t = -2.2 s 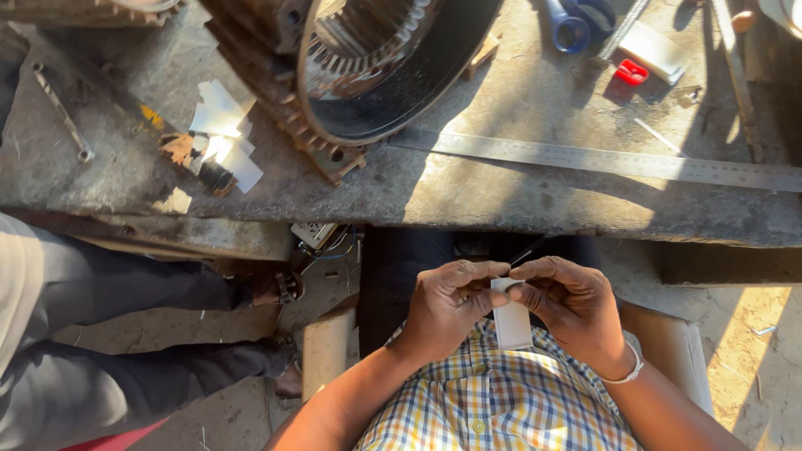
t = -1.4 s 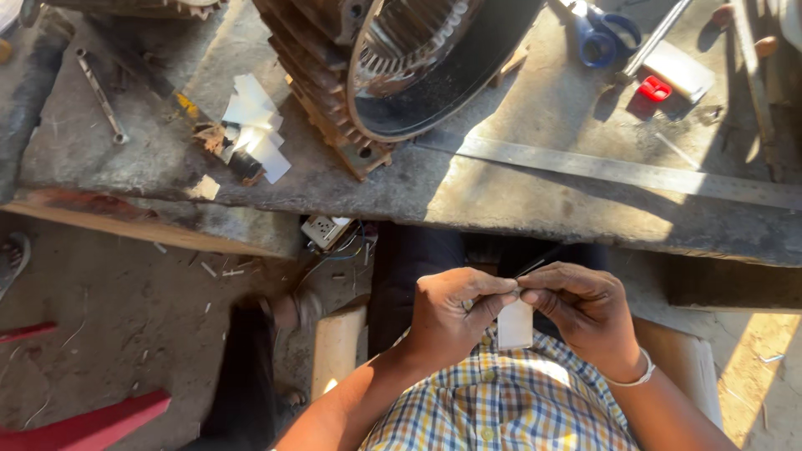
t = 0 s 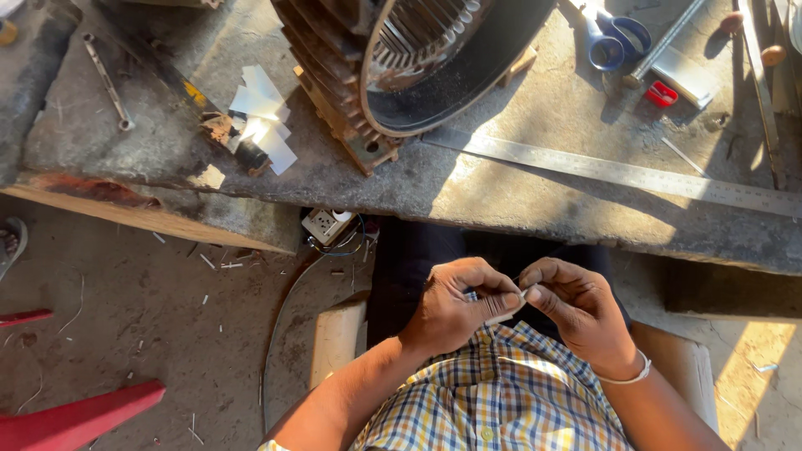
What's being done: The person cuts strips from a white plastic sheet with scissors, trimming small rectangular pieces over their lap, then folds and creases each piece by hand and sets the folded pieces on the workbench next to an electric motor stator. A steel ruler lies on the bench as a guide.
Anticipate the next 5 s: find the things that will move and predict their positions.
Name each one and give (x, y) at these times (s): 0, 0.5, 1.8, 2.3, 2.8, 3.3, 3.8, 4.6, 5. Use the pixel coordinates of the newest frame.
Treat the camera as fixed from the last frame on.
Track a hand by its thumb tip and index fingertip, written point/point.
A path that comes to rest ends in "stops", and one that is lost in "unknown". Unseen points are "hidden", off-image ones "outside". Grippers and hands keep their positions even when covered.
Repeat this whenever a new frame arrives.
small white plastic piece: (504, 309) (511, 323) (473, 267) (467, 191) (494, 186) (499, 192) (492, 188) (508, 196) (508, 199)
steel ruler: (617, 172) (617, 172) (670, 189) (768, 204) (686, 199) (686, 176) (689, 199) (704, 187) (685, 191)
left hand: (516, 302)/(515, 294) (520, 317)/(521, 308) (461, 266)/(462, 262) (482, 226)/(494, 215) (518, 237)/(519, 209) (508, 229)/(523, 205) (514, 235)/(499, 191) (506, 231)/(521, 202) (517, 243)/(536, 202)
right hand: (531, 294)/(526, 290) (539, 312)/(533, 311) (521, 167)/(524, 142) (590, 199)/(583, 171) (549, 201)/(539, 177) (546, 173)/(543, 156) (539, 203)/(529, 183) (570, 180)/(563, 168) (552, 210)/(538, 179)

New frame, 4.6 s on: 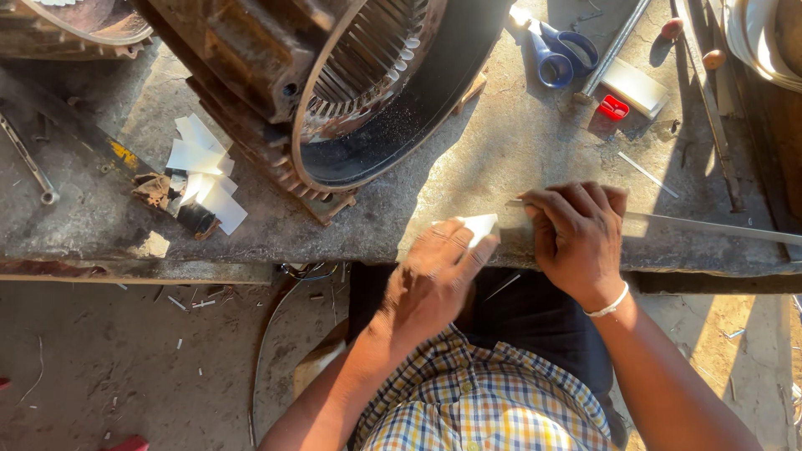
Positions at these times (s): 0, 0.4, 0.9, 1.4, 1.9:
small white plastic piece: (474, 231) (474, 231) (472, 231) (470, 229) (459, 305)
steel ruler: (664, 220) (654, 235) (654, 220) (658, 233) (574, 225)
left hand: (476, 266)/(487, 236) (489, 274)/(503, 232) (476, 269)/(498, 238) (476, 265)/(476, 245) (447, 307)/(452, 299)
right hand: (534, 207)/(525, 197) (519, 238)/(501, 209) (510, 211)/(500, 190) (514, 254)/(500, 234) (427, 223)/(406, 196)

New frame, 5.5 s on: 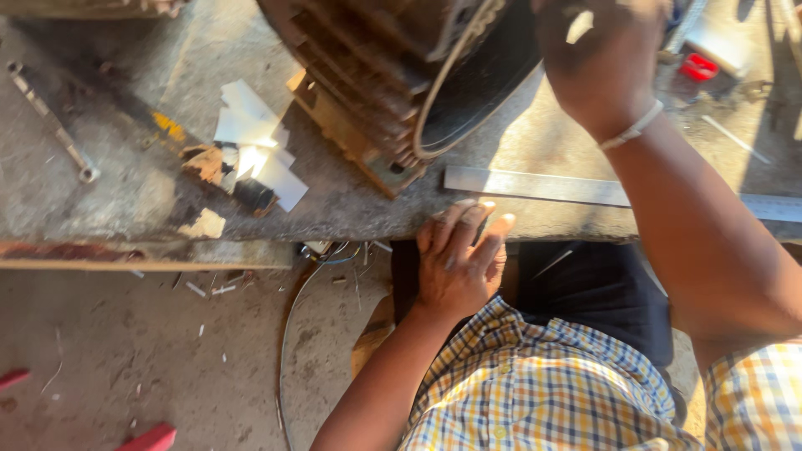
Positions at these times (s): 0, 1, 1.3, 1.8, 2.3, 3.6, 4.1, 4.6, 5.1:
small white plastic piece: hidden (736, 38) outside (566, 320) (563, 325) (561, 312) (558, 325) stops
left hand: (499, 241)/(511, 218) (489, 236)/(498, 214) (511, 252)/(517, 235) (554, 299)/(546, 273) (563, 304)/(561, 289) (563, 305)/(557, 296) (555, 309)/(553, 302) stops

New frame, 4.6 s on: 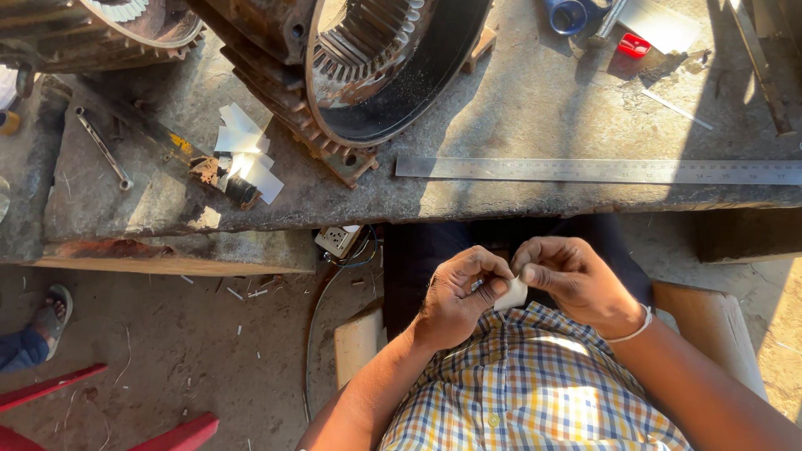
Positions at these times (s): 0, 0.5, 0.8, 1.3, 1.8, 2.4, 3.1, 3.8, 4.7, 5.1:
small white plastic piece: (510, 293) (507, 290) (517, 251) (528, 292) (540, 282) (535, 282) (523, 294) (513, 294) (491, 296) (462, 303)
left hand: (508, 283)/(507, 277) (507, 280)/(503, 277) (484, 260)/(475, 254) (520, 270)/(518, 254) (522, 260)/(522, 249) (523, 262)/(521, 255) (520, 277)/(514, 268) (506, 277)/(505, 273) (495, 303)/(490, 295) (459, 300)/(454, 296)
right hand: (526, 276)/(517, 277) (526, 285)/(521, 282) (530, 259)/(521, 240) (538, 266)/(534, 256) (540, 247)/(538, 239) (544, 240)/(540, 233) (534, 271)/(531, 264) (527, 267)/(517, 271) (503, 285)/(498, 283) (471, 284)/(469, 283)

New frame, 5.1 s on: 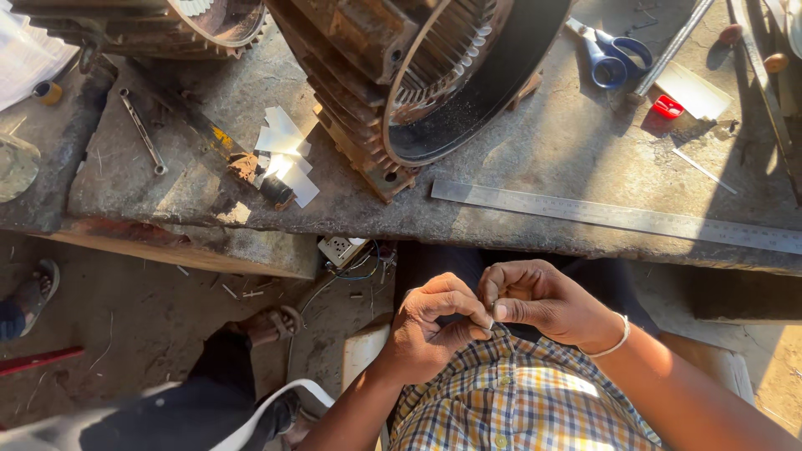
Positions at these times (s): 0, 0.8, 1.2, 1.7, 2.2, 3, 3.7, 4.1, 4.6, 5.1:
small white plastic piece: (486, 330) (441, 253) (482, 213) (503, 206) (506, 209) (505, 212) (511, 213) (507, 215) (509, 214) (509, 207)
steel ruler: (619, 215) (664, 263) (702, 222) (695, 226) (693, 205) (706, 231) (703, 214) (682, 218) (690, 204) (716, 221)
left hand: (483, 327)/(480, 321) (443, 270)/(452, 267) (515, 250)/(511, 228) (515, 249)/(532, 221) (515, 249)/(534, 221) (521, 256)/(514, 223) (543, 261)/(536, 224) (523, 249)/(539, 221) (517, 250)/(535, 220) (517, 252)/(509, 211)
right hand: (498, 312)/(495, 310) (543, 286)/(527, 246) (569, 212)/(578, 204) (553, 216)/(537, 192) (549, 188)/(537, 166) (560, 222)/(549, 206) (565, 210)/(551, 188) (553, 224)/(538, 197) (545, 200)/(531, 177) (549, 240)/(532, 214)

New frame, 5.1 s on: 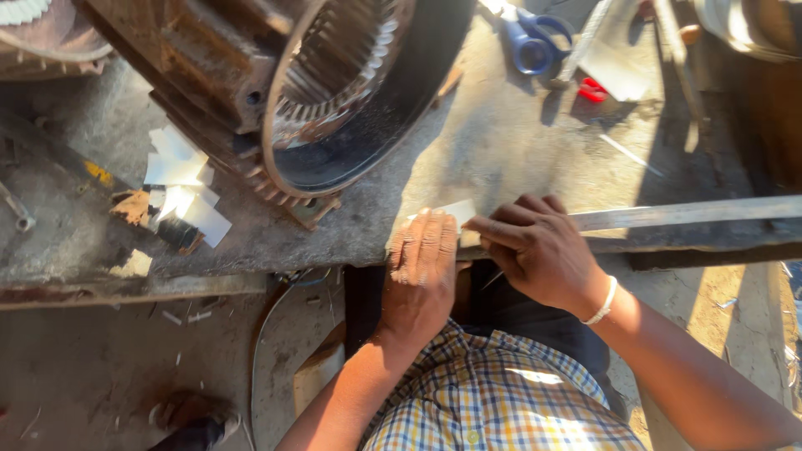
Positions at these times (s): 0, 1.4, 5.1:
small white plastic piece: (446, 214) (439, 290) hidden
steel ruler: (645, 215) (613, 216) (613, 216)
left hand: (459, 260)/(446, 219) (419, 294)/(410, 262) (424, 258)/(423, 247)
right hand: (489, 245)/(470, 221) (445, 330)/(430, 300) unknown

